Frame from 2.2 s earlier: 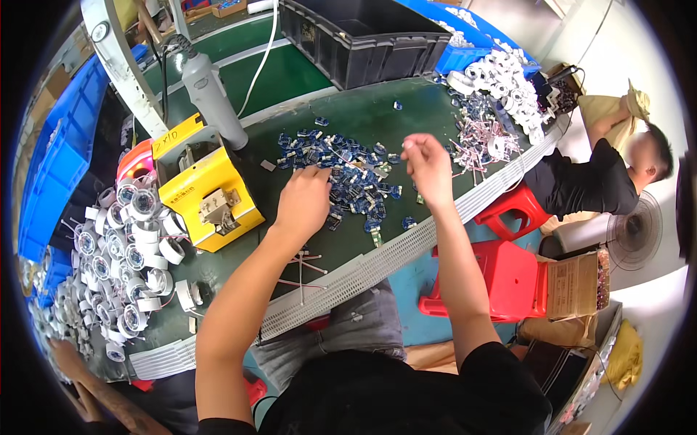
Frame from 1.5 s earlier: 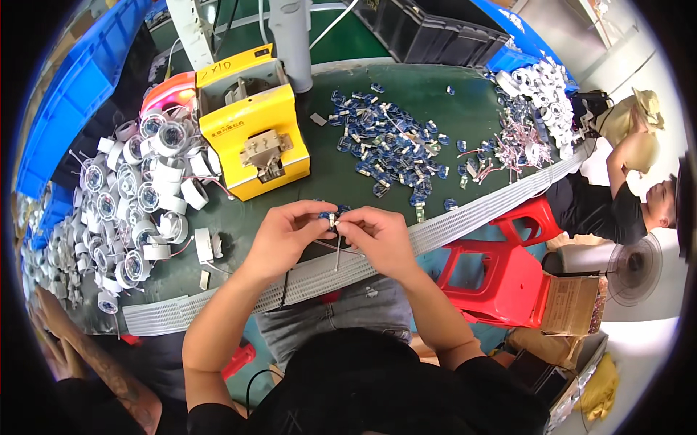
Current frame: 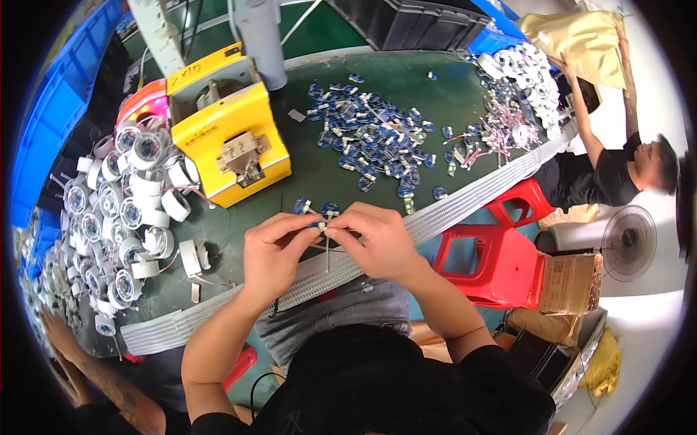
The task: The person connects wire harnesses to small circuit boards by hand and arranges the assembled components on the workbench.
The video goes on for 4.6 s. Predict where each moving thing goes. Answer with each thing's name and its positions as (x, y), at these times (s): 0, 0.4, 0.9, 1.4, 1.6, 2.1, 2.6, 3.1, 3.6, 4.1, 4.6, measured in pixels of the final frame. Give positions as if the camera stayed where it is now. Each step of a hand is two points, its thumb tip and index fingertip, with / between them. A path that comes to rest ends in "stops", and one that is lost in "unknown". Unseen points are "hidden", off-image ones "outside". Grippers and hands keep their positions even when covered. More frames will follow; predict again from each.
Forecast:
small blue circuit board: (317, 225) (324, 245) (295, 220) hidden hidden hidden hidden hidden hidden hidden hidden
small blue circuit board: hidden hidden hidden hidden (363, 180) (327, 199) (315, 207) (318, 211) (320, 213) (325, 228) (301, 216)
short wire harness with white connectors: hidden hidden (456, 140) (481, 155) (480, 163) (361, 211) (328, 245) (328, 245) (328, 246) (329, 250) (322, 234)
left hand: (317, 232)/(322, 217) (320, 248)/(325, 234) (303, 223)/(313, 205) (366, 187)/(370, 170) (364, 186)/(365, 175) (342, 203)/(334, 194) (313, 212)/(317, 198) (315, 217)/(317, 207) (317, 218)/(317, 207) (320, 234)/(321, 222) (302, 222)/(306, 211)
right hand: (333, 231)/(335, 226) (338, 251)/(339, 243) (470, 145)/(473, 145) (492, 143)/(491, 142) (477, 158)/(478, 155) (366, 210)/(360, 200) (331, 221)/(329, 213) (332, 226)/(333, 219) (334, 223)/(333, 219) (338, 233)/(339, 227) (428, 153)/(429, 143)

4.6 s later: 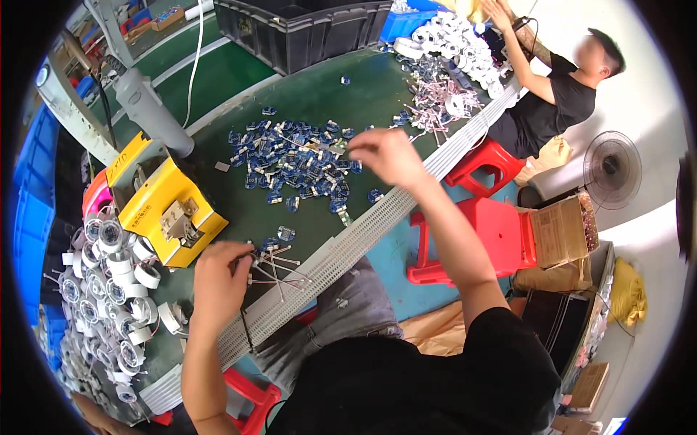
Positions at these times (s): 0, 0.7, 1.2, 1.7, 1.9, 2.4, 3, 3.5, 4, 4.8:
small blue circuit board: hidden (273, 203) (246, 245) (257, 244) (257, 244) (258, 244) (262, 245) (274, 250) (259, 255) (247, 250)
short wire harness with white connectors: hidden (373, 138) (292, 246) (278, 272) (277, 273) (275, 274) (276, 274) (295, 269) (278, 261) (275, 248)
left hand: (251, 261)/(252, 250) (277, 205)/(273, 195) (254, 250)/(241, 244) (257, 250)/(257, 240) (258, 250)/(258, 240) (256, 250)/(258, 240) (263, 251)/(263, 241) (272, 257)/(273, 247) (257, 262)/(263, 252) (251, 252)/(250, 244)
right hand: (353, 160)/(352, 149) (379, 137)/(377, 133) (292, 241)/(283, 238) (273, 248)/(269, 243) (273, 246)/(270, 240) (275, 247)/(273, 242) (276, 249)/(278, 246) (285, 254)/(285, 250) (283, 178)/(287, 170) (319, 241)/(305, 235)

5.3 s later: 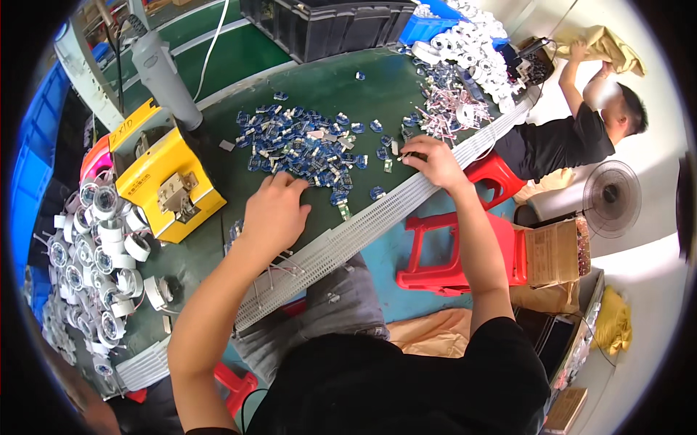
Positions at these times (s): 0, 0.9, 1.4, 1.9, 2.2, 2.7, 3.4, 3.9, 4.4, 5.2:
small blue circuit board: hidden (236, 231) (242, 237) (243, 236) (247, 237) (250, 239) (253, 243) (252, 247) (245, 247) hidden
short wire harness with white connectors: (412, 156) (394, 134) (265, 232) (245, 265) (243, 267) (244, 267) (250, 270) (250, 270) (260, 264) hidden
short wire harness with white connectors: hidden (364, 113) (411, 142) (411, 142) (411, 142) (411, 142) (411, 142) (411, 142) (411, 142) hidden
left hand: (302, 204)/(303, 186) (227, 237)/(235, 223) (236, 243)/(238, 230) (240, 243)/(238, 230) (244, 245)/(239, 232) (248, 247)/(240, 240) (251, 253)/(242, 249) (249, 253)/(238, 252) (243, 256)/(235, 250) (286, 215)/(289, 204)
right hand: (409, 159)/(406, 151) (391, 129)/(391, 124) (285, 225)/(277, 221) (258, 244)/(259, 237) (260, 243)/(261, 237) (261, 244)/(263, 238) (267, 251)/(268, 243) (264, 251)/(264, 244) (265, 251)/(264, 240) (412, 155)/(412, 149)

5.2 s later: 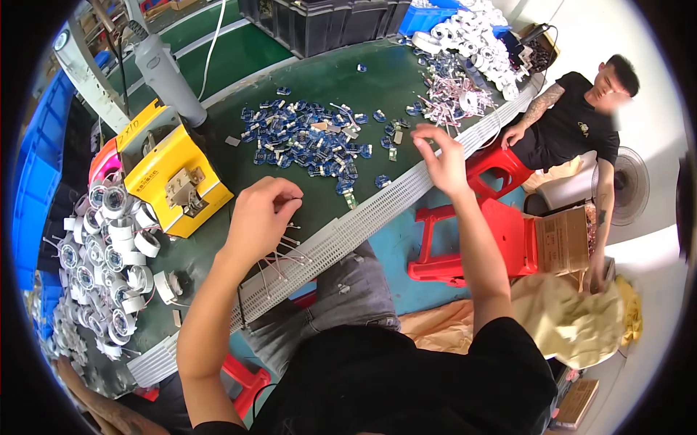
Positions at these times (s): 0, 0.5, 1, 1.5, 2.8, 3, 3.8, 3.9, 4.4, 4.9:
small blue circuit board: hidden (280, 213) (249, 220) (248, 222) (262, 249) (272, 258) hidden hidden hidden hidden
short wire harness with white connectors: (423, 140) (289, 210) (275, 245) (273, 248) (272, 259) (283, 271) hidden hidden hidden hidden
short wire harness with white connectors: hidden hidden hidden hidden hidden hidden (330, 100) (336, 104) (330, 113) (334, 141)
left hand: (293, 206)/(296, 195) (278, 223)/(280, 205) (251, 224)/(249, 207) (245, 227)/(243, 216) (263, 255)/(259, 246) (269, 261)/(264, 252) (262, 220)/(265, 211) (272, 188)/(272, 178) (278, 134)/(275, 127) (248, 176)/(258, 165)
right hand: (417, 143)/(416, 136) (291, 211)/(286, 200) (273, 224)/(268, 216) (264, 231)/(263, 225) (276, 249)/(273, 243) (286, 256)/(282, 247) (332, 100)/(331, 94) (336, 102)/(333, 99) (333, 109)/(334, 107) (334, 141)/(328, 133)

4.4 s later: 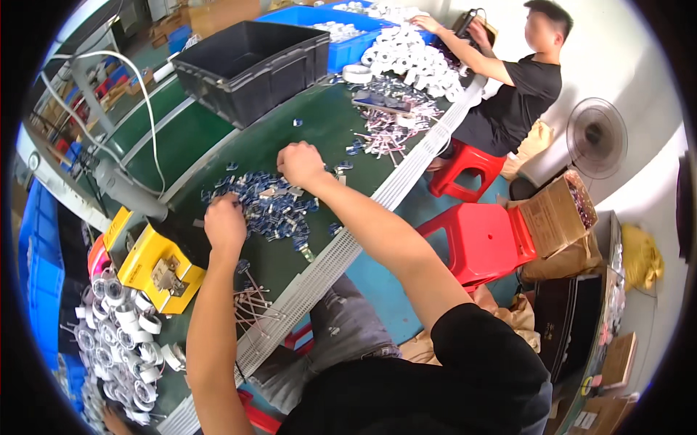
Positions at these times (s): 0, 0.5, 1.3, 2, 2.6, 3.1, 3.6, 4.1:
small blue circuit board: hidden (226, 258) (225, 306) (223, 309) (230, 307) (233, 321) (223, 307) hidden
short wire harness with white connectors: (281, 173) (276, 207) (245, 330) (244, 332) (252, 323) (255, 327) (249, 311) hidden
blue circuit board with attached wire: hidden (298, 240) (249, 255) stops
left hand: (237, 207)/(234, 201) (215, 253)/(222, 242) (225, 311)/(221, 301) (221, 315)/(219, 306) (229, 312)/(225, 304) (235, 327)/(228, 321) (222, 312)/(224, 303) (251, 243)/(247, 221)
right hand: (283, 169)/(284, 166) (275, 207)/(270, 201) (237, 310)/(235, 303) (235, 316)/(230, 309) (238, 309)/(238, 306) (241, 322)/(237, 316) (247, 260)/(248, 250) (355, 129)/(356, 126)

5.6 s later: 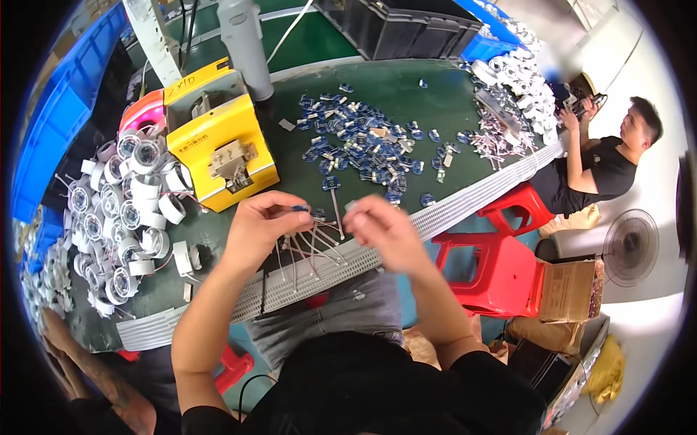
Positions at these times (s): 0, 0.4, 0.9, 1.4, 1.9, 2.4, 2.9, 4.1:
small blue circuit board: (300, 209) (297, 207) (299, 207) (301, 208) (303, 212) (305, 213) (306, 229) (296, 218)
short wire harness with white connectors: (352, 209) (330, 207) (311, 241) (311, 242) (310, 245) (312, 242) (315, 256) (315, 239)
left hand: (302, 213)/(303, 203) (296, 211)/(297, 203) (297, 216)/(296, 195) (300, 217)/(303, 197) (302, 221)/(305, 203) (303, 220)/(307, 204) (304, 239)/(308, 226) (297, 222)/(304, 212)
right hand: (357, 216)/(349, 209) (327, 211)/(323, 195) (318, 218)/(315, 212) (321, 217)/(318, 208) (320, 217)/(320, 213) (320, 217)/(322, 213) (323, 238)/(324, 230) (483, 159)/(489, 154)

